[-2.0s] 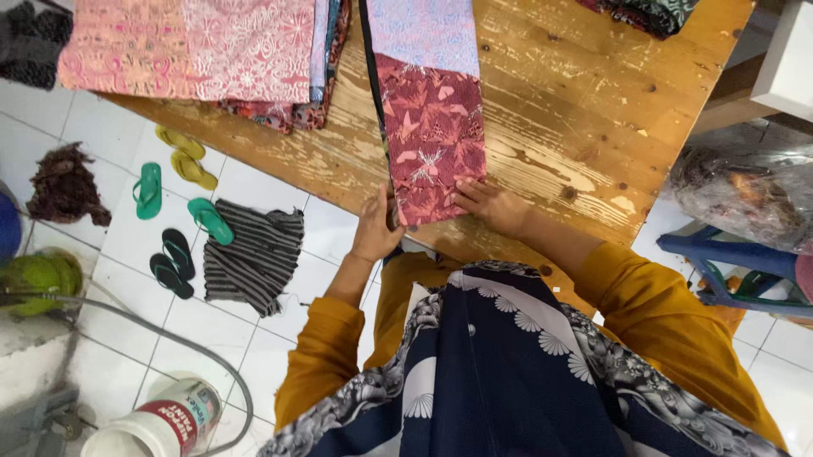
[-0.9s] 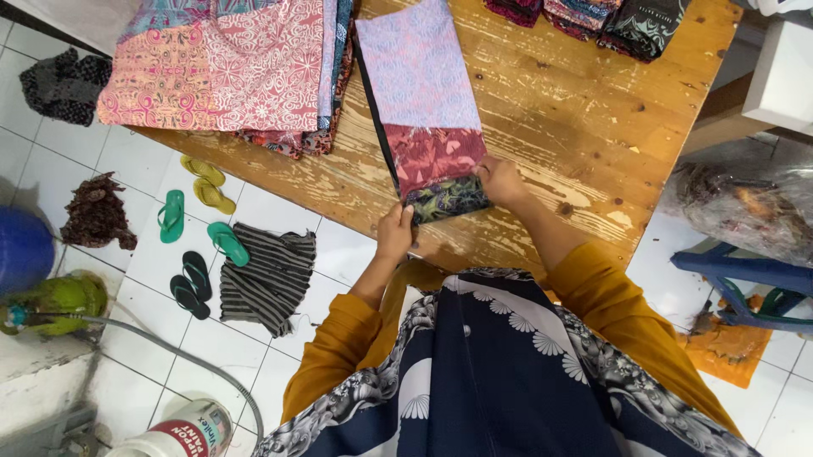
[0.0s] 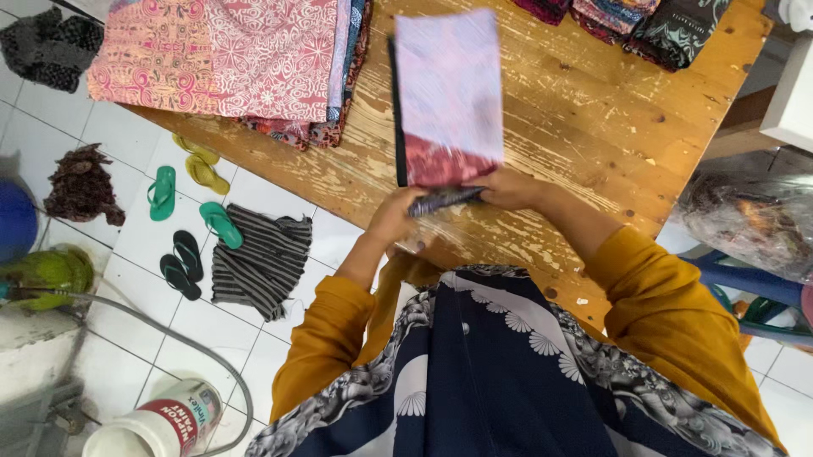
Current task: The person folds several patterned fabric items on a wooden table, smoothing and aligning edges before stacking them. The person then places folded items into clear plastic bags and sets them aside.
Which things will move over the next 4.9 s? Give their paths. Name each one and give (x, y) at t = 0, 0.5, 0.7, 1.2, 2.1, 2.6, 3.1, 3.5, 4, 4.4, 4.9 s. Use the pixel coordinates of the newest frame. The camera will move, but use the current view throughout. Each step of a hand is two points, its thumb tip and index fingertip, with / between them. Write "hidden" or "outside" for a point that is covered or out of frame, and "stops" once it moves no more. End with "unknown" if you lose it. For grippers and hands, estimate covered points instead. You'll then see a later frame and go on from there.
patchwork fabric tote bag, dark green and lilac: (447, 114) (447, 123) (451, 132) (448, 128) (447, 152) (450, 168) (460, 145) (456, 131) (459, 151) (468, 168) (475, 182)
left hand: (426, 215)/(422, 192) (409, 187)/(403, 183) (414, 190)/(399, 179) (410, 180)/(444, 129) (418, 187)/(431, 136) (421, 175)/(433, 159) (451, 149)/(450, 150) (455, 128)/(452, 123) (439, 154)/(444, 142) (453, 175)/(450, 157) (438, 187)/(420, 161)
right hand: (481, 198)/(467, 201) (474, 164)/(494, 150) (449, 215)/(452, 179) (468, 136)/(457, 120) (470, 126)/(446, 108) (487, 171)/(461, 143) (465, 156)/(466, 147) (474, 149)/(474, 142) (480, 138)/(480, 96) (498, 148)/(482, 134) (510, 215)/(489, 191)

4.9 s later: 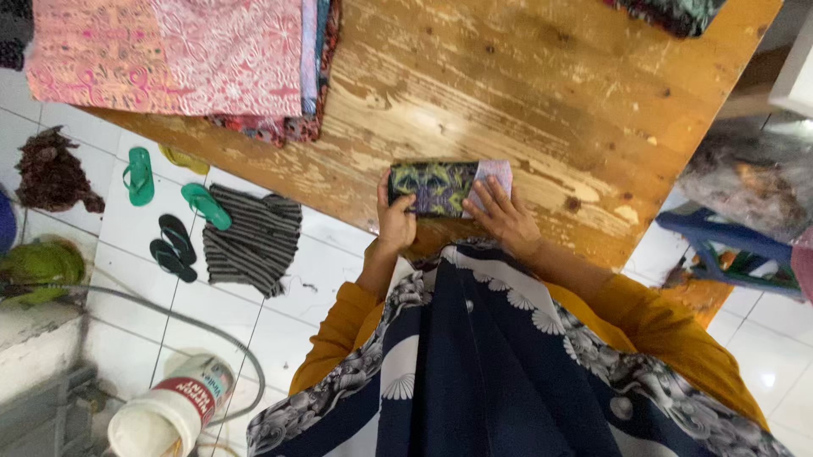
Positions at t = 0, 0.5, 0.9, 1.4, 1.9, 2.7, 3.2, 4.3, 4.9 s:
patchwork fabric tote bag, dark green and lilac: (450, 188) (448, 188) (462, 202) (466, 172) (468, 101) (437, 114) (454, 94) (414, 82) (410, 78)
left hand: (412, 195)/(392, 168) (408, 194)/(392, 192) (427, 221)/(413, 189) (416, 158)/(408, 146) (416, 86)/(418, 88) (430, 111)/(415, 74) (458, 135)/(435, 96) (400, 140)/(403, 99) (403, 134)/(410, 100)
right hand: (487, 219)/(464, 197) (473, 220)/(466, 197) (485, 203)/(476, 160) (497, 187)/(498, 168) (508, 137)/(515, 128) (437, 151)/(439, 117) (452, 93)/(460, 80) (428, 49)/(447, 31) outside

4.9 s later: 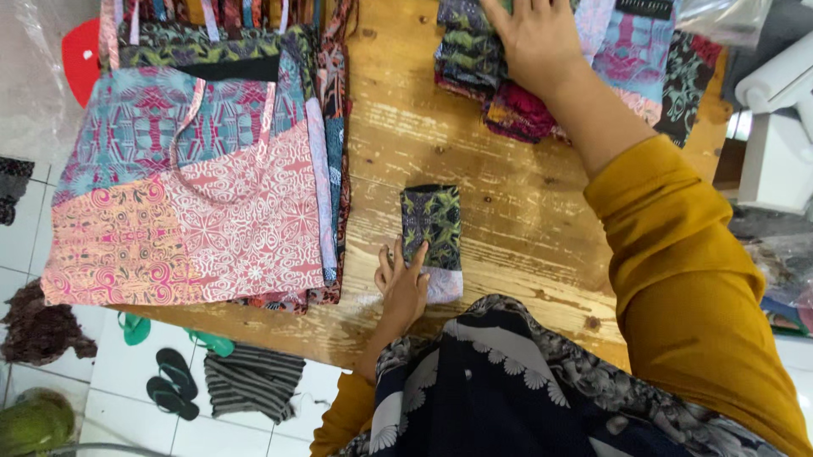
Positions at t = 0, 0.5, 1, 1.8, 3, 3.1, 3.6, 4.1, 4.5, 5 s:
folded dark green and lilac fabric bag: (508, 10) (519, 187) (485, 263) (509, 265) stops
folded dark green fabric bag with black label: (476, 44) hidden hidden hidden hidden (474, 204) (496, 300) (432, 257) (433, 245) (439, 251)
folded dark green fabric bag with red and lilac end: hidden hidden hidden hidden hidden (511, 86) (511, 86) (511, 86) (511, 86) (515, 52)
left hand: (424, 279)/(426, 248) (423, 282)/(425, 252) (424, 289)/(424, 255) (453, 257)/(450, 228) (433, 206)/(453, 198) (420, 194)/(463, 187) (474, 327)/(466, 274) (424, 279)/(404, 247) (427, 272)/(409, 243) (430, 273)/(408, 242)
right hand: (513, 33)/outside (539, 181)/(537, 147) (493, 248)/(503, 226) (461, 259)/(465, 225) unknown

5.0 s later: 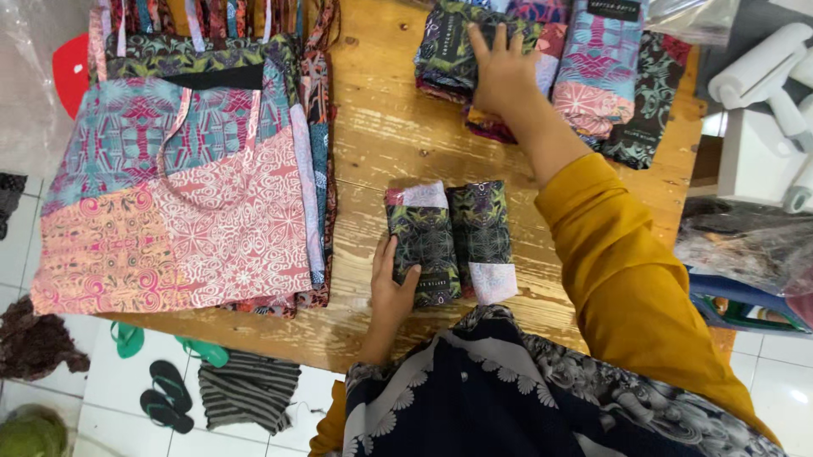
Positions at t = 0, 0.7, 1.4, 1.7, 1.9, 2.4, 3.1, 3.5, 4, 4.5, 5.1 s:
folded dark green fabric bag with red and lilac end: (489, 48) (435, 272) (495, 247) (482, 242) stops
clear plastic bag: hidden hidden hidden hidden hidden hidden hidden hidden outside outside (604, 181)
left hand: (417, 266)/(394, 237) (398, 296)/(404, 262) (476, 309)/(474, 283) (428, 264)/(409, 239) (430, 249)/(398, 221) (432, 258)/(419, 227) (442, 253)/(406, 215) (475, 260)/(466, 224) (476, 272)/(466, 235) (478, 280)/(466, 242) (493, 282)/(486, 252)
right hand: (488, 86)/(482, 25) (473, 302)/(439, 284) (510, 234)/(507, 223) (485, 231)/(498, 219) (494, 220)/(528, 195) (461, 233)/(467, 200) (470, 232)/(498, 192) (538, 200)/(550, 178) (718, 22)/(730, 10) outside (639, 272)/(638, 273)

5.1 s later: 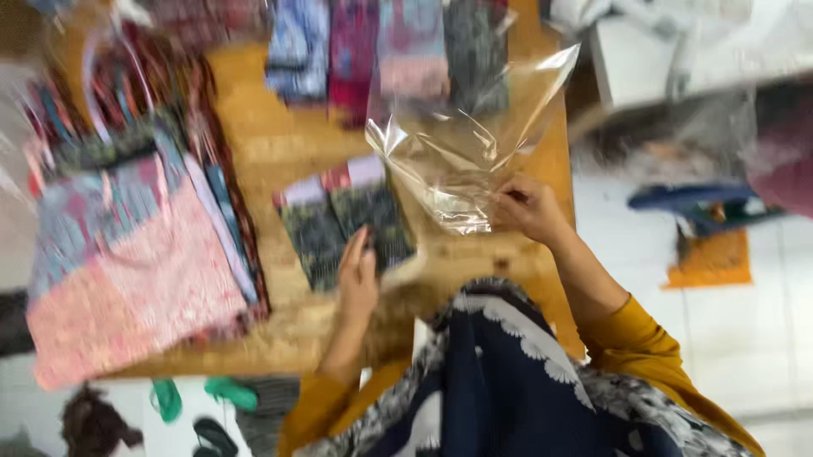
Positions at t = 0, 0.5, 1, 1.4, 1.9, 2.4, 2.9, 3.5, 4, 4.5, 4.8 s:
folded dark green and lilac fabric bag: hidden hidden hidden hidden hidden hidden (586, 282) (623, 296) (618, 277) (605, 263) (598, 256)
folded dark green fabric bag with red and lilac end: (371, 216) (371, 216) (371, 216) (371, 216) (353, 208) (372, 259) (644, 299) (689, 324) (696, 302) (673, 271) (663, 266)
clear plastic bag: (460, 127) (466, 220) (485, 249) (485, 231) (485, 231) (485, 231) (485, 236) (500, 225) (487, 194) (470, 213) (468, 204)
left hand: (368, 254)/(363, 230) (437, 309)/(434, 298) (440, 305)/(436, 306) (386, 298)/(382, 287) (352, 263)/(337, 237) (339, 239)/(324, 222) (466, 311)/(468, 299) (486, 275)/(502, 254) (454, 232)/(451, 220) (445, 252)/(455, 240) (446, 232)/(442, 217)
right hand: (494, 197)/(497, 198) (499, 299)/(507, 299) (492, 330)/(483, 315) (452, 256)/(446, 233) (355, 198)/(357, 192) (380, 245)/(382, 211) (650, 285)/(647, 250) (702, 307)/(686, 273) (703, 281)/(682, 243) (684, 254)/(655, 224) (673, 248)/(648, 219)

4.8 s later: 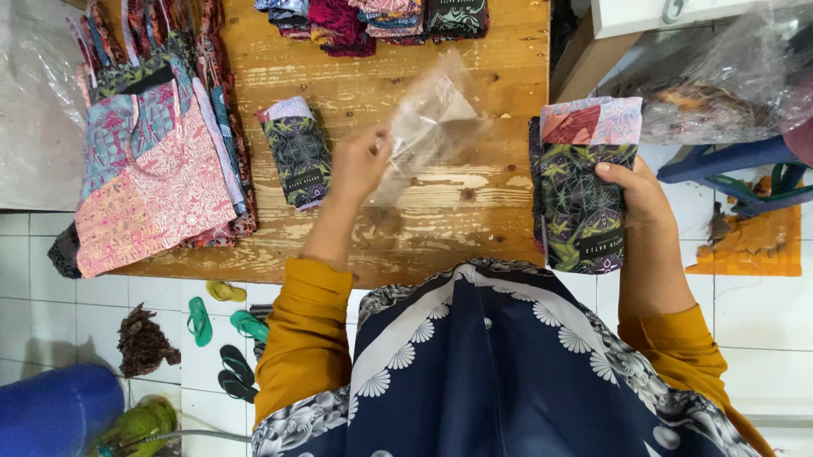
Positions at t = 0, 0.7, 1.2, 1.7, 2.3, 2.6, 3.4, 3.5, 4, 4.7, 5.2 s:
folded dark green and lilac fabric bag: (536, 180) (410, 192) hidden hidden hidden hidden hidden hidden hidden hidden hidden
folded dark green fabric bag with red and lilac end: (587, 185) (388, 212) (406, 208) (439, 188) (446, 186) (440, 176) (422, 169) (427, 172) (429, 162) (436, 144) (446, 139)
clear plastic bag: (426, 127) (362, 134) (363, 124) (367, 114) (382, 113) (380, 113) (392, 124) (385, 137) (387, 128) (381, 118) (422, 110)
left hand: (388, 140)/(386, 125) (375, 184)/(384, 172) (379, 182)/(382, 163) (384, 156)/(387, 144) (401, 171)/(406, 163) (402, 188)/(410, 179) (396, 200)/(388, 192) (376, 224)/(372, 219) (429, 179)/(432, 149) (440, 186)/(444, 144) (408, 170)/(401, 148)
right hand: (602, 170)/(589, 146) (472, 203)/(471, 166) (437, 203)/(428, 186) (449, 190)/(442, 161) (449, 180)/(443, 145) (452, 166)/(449, 151) (439, 174)/(443, 146) (443, 171)/(446, 153) (466, 180)/(471, 163) (466, 182)/(475, 172) (474, 175)/(482, 164)

